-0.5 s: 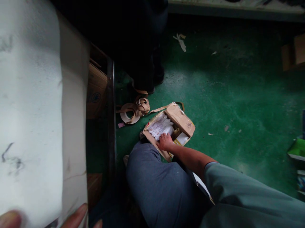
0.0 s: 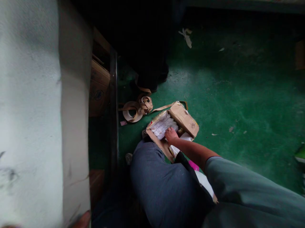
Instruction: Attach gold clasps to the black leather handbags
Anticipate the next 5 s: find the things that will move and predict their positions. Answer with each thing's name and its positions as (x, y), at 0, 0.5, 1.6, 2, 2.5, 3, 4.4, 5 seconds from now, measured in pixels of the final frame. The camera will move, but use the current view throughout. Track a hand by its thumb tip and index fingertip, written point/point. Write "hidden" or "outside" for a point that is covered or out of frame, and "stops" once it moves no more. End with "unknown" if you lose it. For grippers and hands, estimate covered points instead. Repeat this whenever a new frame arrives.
clear plastic bag of white packets: (165, 131) (173, 141) hidden hidden hidden hidden hidden hidden
right hand: (165, 139)/(164, 135) (183, 143)/(182, 139) unknown

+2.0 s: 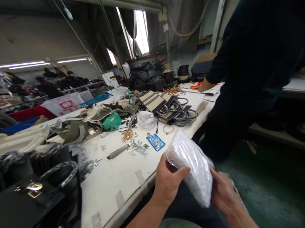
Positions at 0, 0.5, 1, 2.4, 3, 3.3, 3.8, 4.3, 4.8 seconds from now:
clear plastic bag of white packets: (192, 166) (138, 164) (117, 167) (116, 186) (114, 181) (115, 182) (105, 181) (107, 181) (113, 176)
left hand: (188, 168)/(177, 153) (111, 162)/(124, 157) unknown
right hand: (209, 166)/(198, 165) (153, 171)/(149, 161) (134, 174)/(125, 162) (106, 186)/(106, 181) (100, 181)/(97, 184) (88, 187)/(91, 187) (68, 177)/(78, 176) (97, 176)/(103, 179) (96, 177)/(104, 181)

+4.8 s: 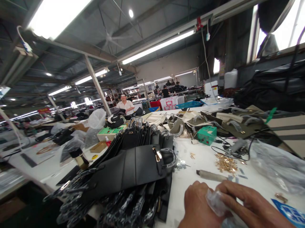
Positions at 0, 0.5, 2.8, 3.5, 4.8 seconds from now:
clear plastic bag of white packets: (228, 214) (231, 212) (236, 216) (215, 205) hidden
left hand: (230, 208)/(217, 205) (222, 204)/(215, 197) (220, 198)/(217, 197) (206, 181)/(200, 184) unknown
right hand: (220, 202)/(224, 214) (230, 204)/(224, 194) (236, 202)/(231, 179) (220, 166)/(214, 161) unknown

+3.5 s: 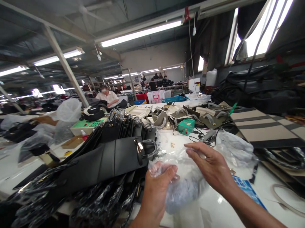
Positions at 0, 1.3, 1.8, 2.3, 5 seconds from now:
clear plastic bag of white packets: (182, 185) hidden hidden (170, 177) (187, 190)

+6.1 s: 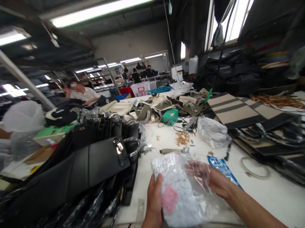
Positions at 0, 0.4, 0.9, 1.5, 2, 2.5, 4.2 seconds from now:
clear plastic bag of white packets: (180, 190) (178, 175) (174, 170) (171, 171) (169, 172) (170, 170) (184, 167)
left hand: (160, 173)/(161, 167) (163, 178)/(166, 171) (153, 158)/(158, 161) unknown
right hand: (193, 164)/(189, 164) (184, 173)/(181, 169) unknown

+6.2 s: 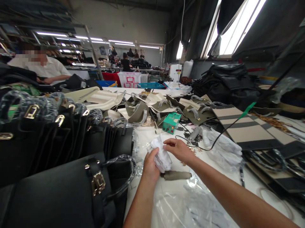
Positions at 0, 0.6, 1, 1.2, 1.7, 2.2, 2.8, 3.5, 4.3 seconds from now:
small bundle wrapped in white tissue: (161, 155) (147, 153) (150, 153) (152, 151) (152, 150) (147, 150) stops
left hand: (158, 148)/(157, 143) (145, 145)/(140, 141) (148, 145)/(147, 142) (147, 145)/(149, 141) (146, 145)/(148, 139) (142, 144)/(144, 140) (139, 146)/(143, 141) (144, 143)/(144, 138) (145, 143)/(140, 139)
right hand: (165, 147)/(164, 144) (162, 145)/(165, 141) (164, 142)/(164, 139) (161, 141)/(160, 141) (160, 142)/(160, 141) (158, 134)/(158, 133) (156, 123)/(156, 119) (162, 124)/(159, 124) (158, 130)/(158, 126)

